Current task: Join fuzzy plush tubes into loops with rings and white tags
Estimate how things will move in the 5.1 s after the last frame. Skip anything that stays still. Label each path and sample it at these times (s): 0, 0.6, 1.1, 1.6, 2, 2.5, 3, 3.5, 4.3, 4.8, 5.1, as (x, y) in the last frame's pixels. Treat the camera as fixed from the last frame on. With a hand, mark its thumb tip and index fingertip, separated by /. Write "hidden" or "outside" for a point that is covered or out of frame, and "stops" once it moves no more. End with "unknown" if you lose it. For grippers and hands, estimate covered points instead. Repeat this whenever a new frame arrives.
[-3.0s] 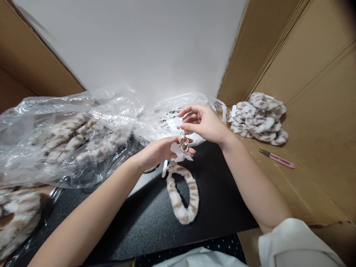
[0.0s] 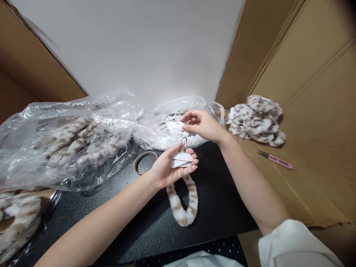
tangled bunch of metal rings with white tags: (183, 150) (183, 150) (184, 151) (178, 147) (178, 145) (177, 145) (170, 134) (172, 138) (173, 141) (171, 144) (172, 146)
left hand: (183, 143)/(191, 152) (178, 138)/(191, 152) (191, 155)/(197, 157) (183, 150)/(185, 158) (180, 146)/(179, 154) (182, 144)/(179, 152) (169, 133)/(173, 139) (174, 137)/(174, 142) (175, 136)/(175, 142) (174, 140)/(173, 148) (175, 140)/(173, 149)
right hand: (183, 129)/(181, 122) (183, 129)/(181, 123) (181, 144)/(174, 140) (186, 153)/(179, 147) (185, 149)/(180, 147) (184, 145)/(178, 143) (170, 137)/(171, 135) (177, 132)/(177, 137) (177, 142)/(179, 141) (172, 145)/(183, 146) (172, 148)/(184, 149)

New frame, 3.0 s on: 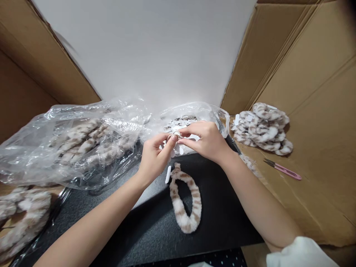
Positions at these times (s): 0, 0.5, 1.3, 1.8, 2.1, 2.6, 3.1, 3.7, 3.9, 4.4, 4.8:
tangled bunch of metal rings with white tags: (177, 139) (178, 142) (180, 145) (177, 148) (179, 150) (180, 148) (176, 148) (174, 146) (175, 147) (175, 148) (179, 150)
left hand: (177, 137)/(179, 143) (180, 141)/(180, 146) (182, 141)/(181, 147) (180, 144)/(179, 152) (182, 144)/(179, 153) (180, 142)/(178, 151) (178, 141)/(177, 149) (176, 138)/(175, 146) (177, 140)/(178, 147) (177, 142)/(181, 145) (180, 149)/(184, 154)
right hand: (177, 141)/(178, 139) (183, 137)/(184, 142) (183, 146)/(185, 145) (178, 149)/(189, 151) (178, 152)/(190, 154) (177, 149)/(190, 152) (177, 145)/(187, 152) (176, 135)/(179, 144) (177, 138)/(176, 136) (182, 144)/(176, 143) (185, 144)/(180, 145)

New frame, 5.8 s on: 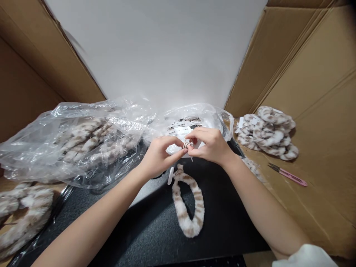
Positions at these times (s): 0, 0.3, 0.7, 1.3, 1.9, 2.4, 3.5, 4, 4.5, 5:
tangled bunch of metal rings with white tags: (187, 147) (186, 149) (186, 156) (187, 188) (187, 192) (189, 192) (190, 186) (189, 184) (193, 185) (193, 183)
left hand: (187, 150)/(184, 151) (186, 150)/(185, 151) (187, 154)/(185, 159) (189, 188)/(186, 195) (189, 191)/(185, 198) (190, 191)/(185, 198) (188, 185)/(189, 191) (186, 181)/(187, 187) (189, 186)/(191, 192) (191, 186)/(191, 190)
right hand: (191, 143)/(187, 143) (191, 143)/(187, 144) (190, 147)/(186, 149) (192, 186)/(190, 186) (189, 191)/(189, 191) (190, 192)/(189, 193) (192, 184)/(189, 183) (194, 184)/(189, 181) (196, 185)/(190, 179) (197, 182)/(189, 177)

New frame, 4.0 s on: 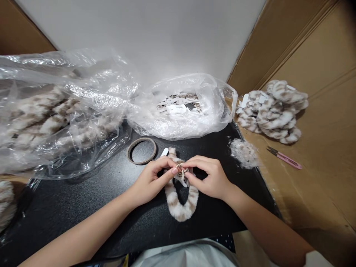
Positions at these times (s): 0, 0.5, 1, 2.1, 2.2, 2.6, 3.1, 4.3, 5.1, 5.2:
left hand: (179, 169)/(180, 175) (182, 175)/(184, 180) (184, 175)/(184, 178) (184, 173)/(183, 178) (185, 174)/(183, 179) (184, 173)/(182, 179) (183, 174)/(183, 181) (183, 172)/(186, 174) stops
right hand: (188, 172)/(182, 169) (189, 173)/(183, 167) (191, 170)/(182, 166) (189, 169)/(180, 164) (189, 169)/(180, 164) (186, 169)/(178, 164) (187, 166)/(185, 169) (185, 162)/(183, 160) (188, 172)/(186, 170) (189, 171)/(187, 170)

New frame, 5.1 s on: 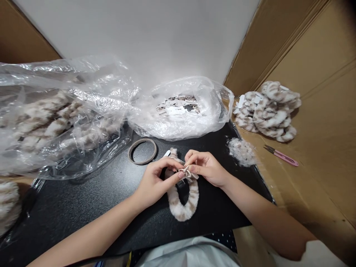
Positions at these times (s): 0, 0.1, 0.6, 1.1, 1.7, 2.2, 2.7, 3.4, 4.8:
left hand: (184, 173)/(184, 170) (183, 172)/(184, 170) (186, 174)/(185, 170) (182, 168)/(182, 166) (183, 172)/(189, 161) (184, 173)/(189, 163) (185, 169)/(184, 163) (185, 169)/(184, 161) (186, 171)/(188, 166)
right hand: (187, 169)/(185, 168) (188, 168)/(186, 167) (187, 171)/(185, 167) (184, 168)/(185, 167) (184, 166)/(188, 167) (180, 168)/(187, 168) (183, 163)/(186, 165) (182, 163)/(182, 165) (185, 163)/(181, 167)

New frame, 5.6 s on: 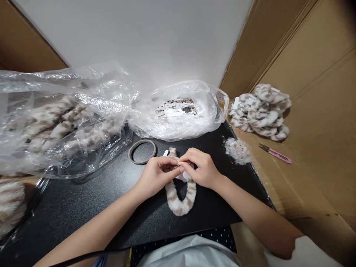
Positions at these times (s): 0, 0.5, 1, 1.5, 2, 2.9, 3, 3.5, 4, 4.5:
tangled bunch of metal rings with white tags: (182, 170) (179, 166) (182, 165) (182, 165) (182, 166) (183, 163) stops
left hand: (185, 169)/(184, 170) (183, 165)/(181, 165) (183, 166)/(182, 163) (183, 166)/(181, 166) (183, 166)/(179, 169) (182, 165)/(181, 159) (182, 164)/(180, 160) (185, 167)/(183, 164) stops
right hand: (182, 162)/(178, 167) (181, 157)/(181, 160) (181, 158)/(182, 160) (181, 158)/(181, 160) (180, 159)/(182, 160) (181, 154)/(183, 157) (182, 154)/(183, 157) (183, 156)/(184, 159) (187, 156)/(179, 154) (185, 162)/(178, 155)

